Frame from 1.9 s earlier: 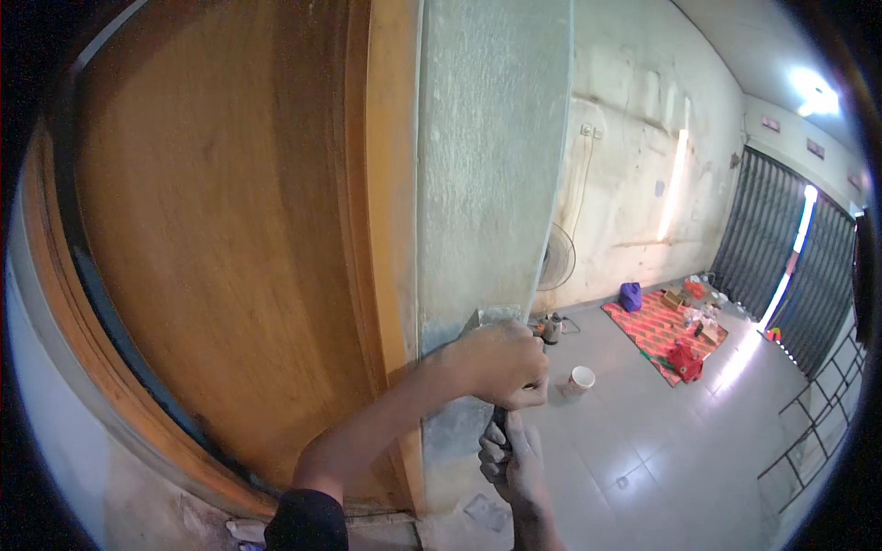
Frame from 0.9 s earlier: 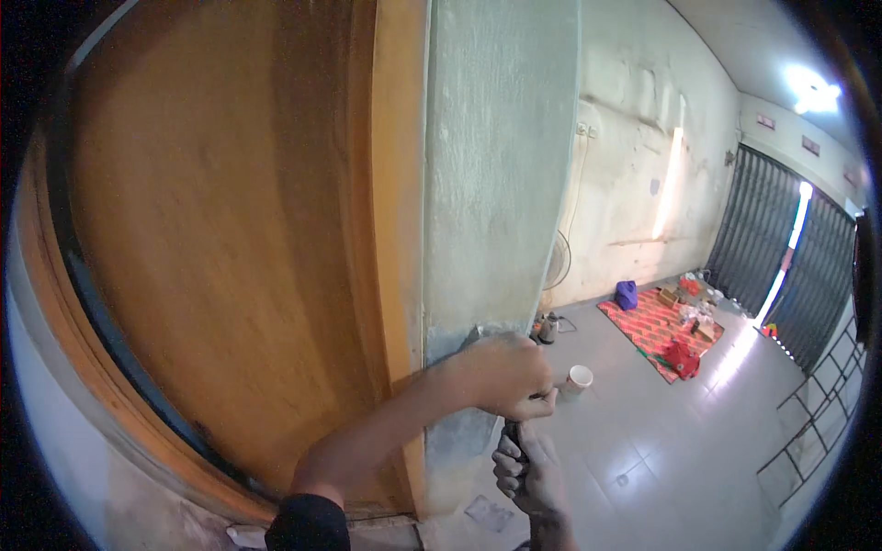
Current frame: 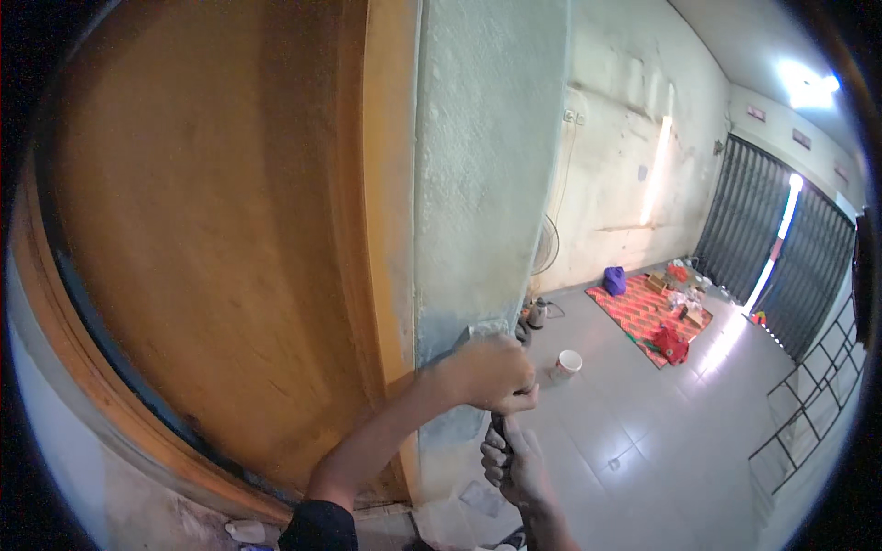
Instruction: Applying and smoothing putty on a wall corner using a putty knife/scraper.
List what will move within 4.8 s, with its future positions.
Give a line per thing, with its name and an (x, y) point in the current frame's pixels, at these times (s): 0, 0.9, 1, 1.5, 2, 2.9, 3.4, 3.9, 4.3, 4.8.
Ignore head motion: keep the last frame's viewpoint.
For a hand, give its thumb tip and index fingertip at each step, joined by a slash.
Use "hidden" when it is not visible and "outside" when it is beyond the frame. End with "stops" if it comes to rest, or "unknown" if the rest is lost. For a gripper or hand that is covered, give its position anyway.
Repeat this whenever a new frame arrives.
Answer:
metal putty knife with black handle: (496, 393) (495, 389) (482, 403) (479, 393) (475, 385) (494, 384) (498, 404) (523, 368) (517, 380) (504, 392)
left hand: (530, 388)/(507, 381) (531, 382)/(503, 377) (512, 403)/(488, 393) (518, 396)/(493, 385) (514, 380)/(484, 374) (538, 380)/(515, 371) (529, 405)/(510, 393) (551, 371)/(537, 359) (548, 388)/(528, 374) (534, 392)/(519, 380)
right hand: (512, 409)/(502, 443) (516, 407)/(510, 442) (503, 421)/(495, 453) (504, 414)/(494, 447) (498, 402)/(489, 436) (506, 405)/(492, 437) (514, 419)/(499, 452) (537, 389)/(524, 425) (527, 403)/(512, 436) (519, 409)/(507, 442)

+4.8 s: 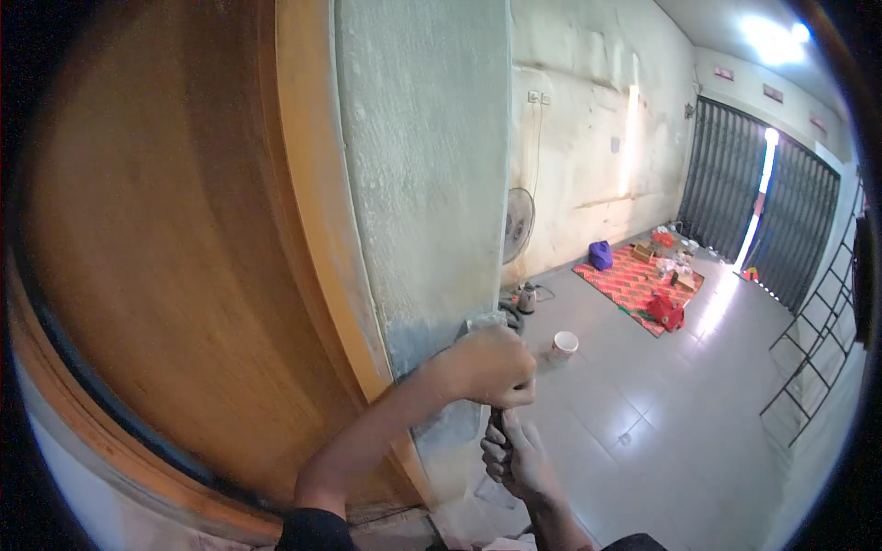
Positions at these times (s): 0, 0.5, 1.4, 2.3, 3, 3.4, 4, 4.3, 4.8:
metal putty knife with black handle: (493, 386) (474, 396) (446, 390) (448, 403) (467, 513) (479, 490) (459, 486) (467, 485) (458, 485)
left hand: (525, 381)/(508, 371) (513, 392)/(487, 388) (486, 382)/(458, 377) (479, 398)/(457, 393) (422, 522)/(418, 513) outside outside outside/(522, 531) (446, 536)/(445, 541)
right hand: (511, 401)/(504, 437) (503, 415)/(502, 452) (475, 406)/(474, 448) (467, 419)/(467, 450) (481, 523)/(488, 517) (490, 501)/(489, 492) (476, 491)/(461, 478) (486, 491)/(476, 480) (475, 489)/(461, 477)

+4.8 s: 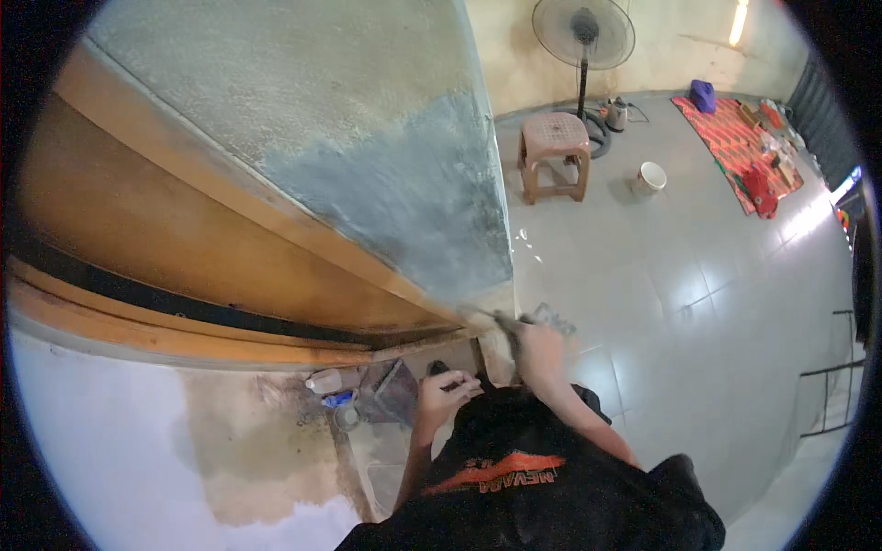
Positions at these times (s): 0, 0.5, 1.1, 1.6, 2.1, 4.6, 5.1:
metal putty knife with black handle: (499, 321) (498, 325) (520, 353) (576, 327) (659, 331) (539, 347) (530, 345)
left hand: (474, 379)/(472, 384) (447, 349)/(456, 346) (516, 329)/(562, 328) (546, 334)/(572, 346) (496, 375)/(500, 353) (525, 338)/(526, 325) (509, 335)/(513, 333)
right hand: (516, 330)/(505, 311) (506, 333)/(509, 329) (501, 352)/(495, 346) (573, 319)/(568, 315) (669, 310)/(657, 320) unknown

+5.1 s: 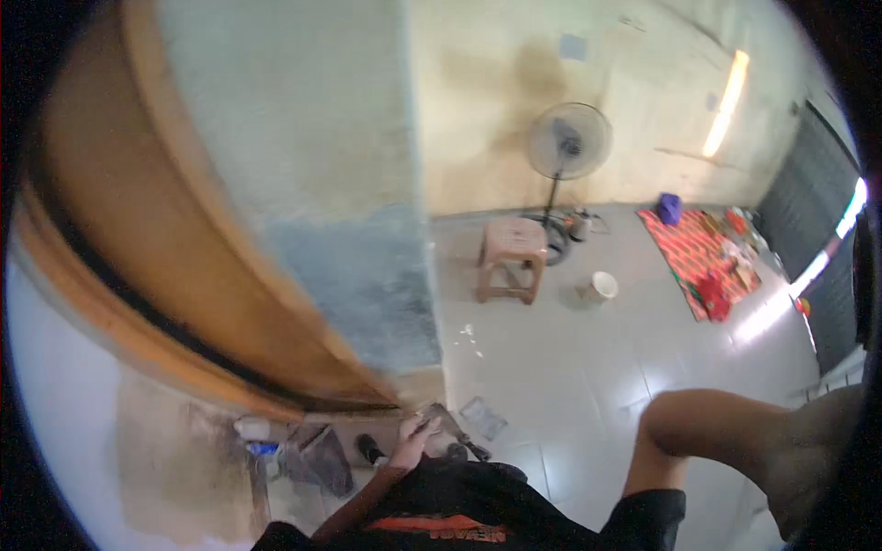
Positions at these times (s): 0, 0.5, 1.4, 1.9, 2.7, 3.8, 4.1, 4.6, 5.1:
metal putty knife with black handle: (455, 428) (460, 426) (422, 363) (427, 311) (413, 324) (348, 311) (351, 289) (349, 329) (351, 296)
left hand: (436, 416)/(440, 415) (440, 415)/(443, 410) (414, 324)/(435, 341) (425, 257)/(439, 297) (423, 274)/(429, 301) (350, 237)/(357, 273) (346, 217)/(355, 261) (346, 248)/(358, 291) (357, 221)/(359, 267)

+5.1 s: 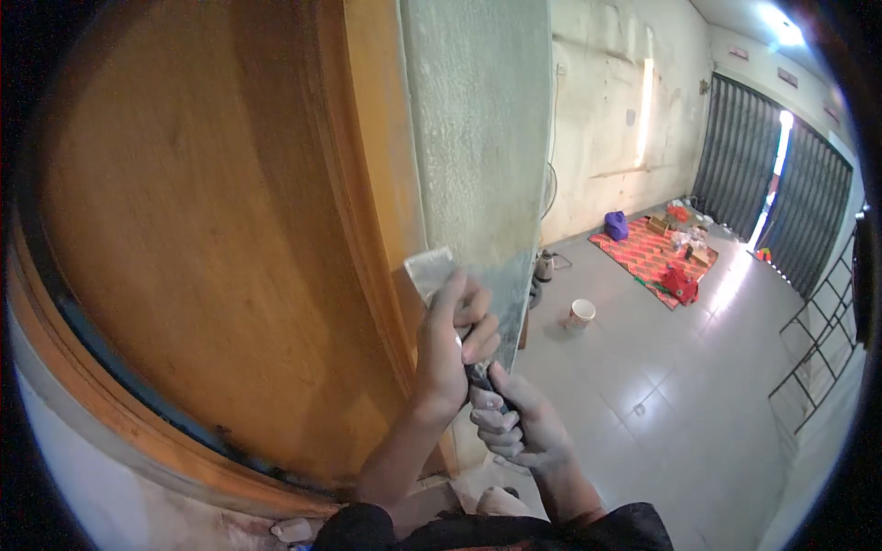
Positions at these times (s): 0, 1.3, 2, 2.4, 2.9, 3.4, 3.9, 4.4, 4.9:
metal putty knife with black handle: (460, 337) (544, 369) (521, 371) (541, 357) (490, 359) (504, 330) (540, 281) (547, 302) (550, 309)
left hand: (460, 273)/(466, 310) (363, 493)/(373, 495) (356, 505)/(366, 508) (351, 511)/(360, 514) (360, 487)/(375, 484) (462, 473)/(473, 475) outside/(552, 543) unknown
right hand: (503, 362)/(500, 405) (515, 409)/(513, 397) (507, 400)/(504, 403) (522, 386)/(510, 388) (490, 369)/(493, 324) (509, 348)/(511, 301) (535, 309)/(533, 265) (549, 312)/(549, 276) (543, 316)/(545, 279)

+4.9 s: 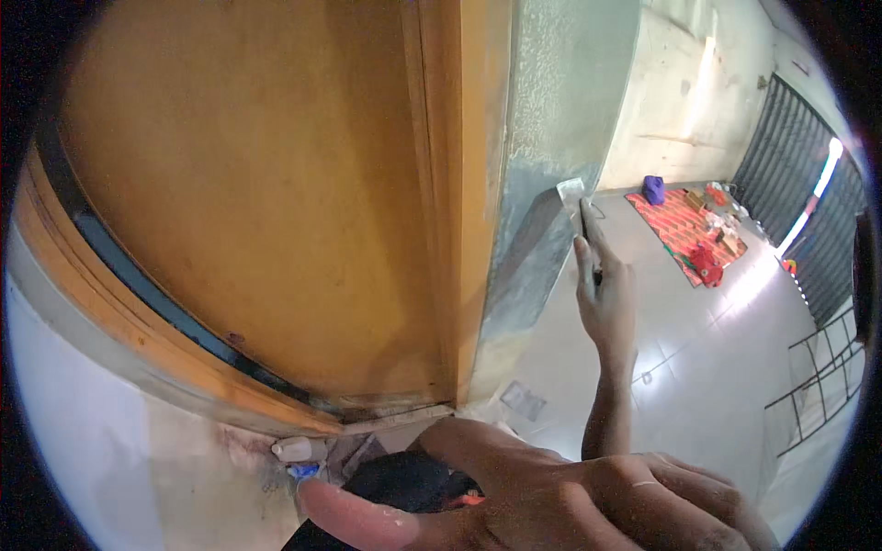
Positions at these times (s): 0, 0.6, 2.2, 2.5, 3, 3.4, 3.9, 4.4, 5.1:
metal putty knife with black handle: (583, 231) (543, 256) (508, 265) (516, 249) (518, 260) (511, 255) (490, 263) (494, 279) (503, 283)
right hand: (575, 237)/(581, 199) (532, 271)/(539, 227) (535, 292)/(529, 324) (546, 282)/(539, 317) (549, 291)/(534, 299) (533, 280)/(525, 322) (520, 291)/(514, 333) (515, 310)/(511, 344) (528, 309)/(520, 348)

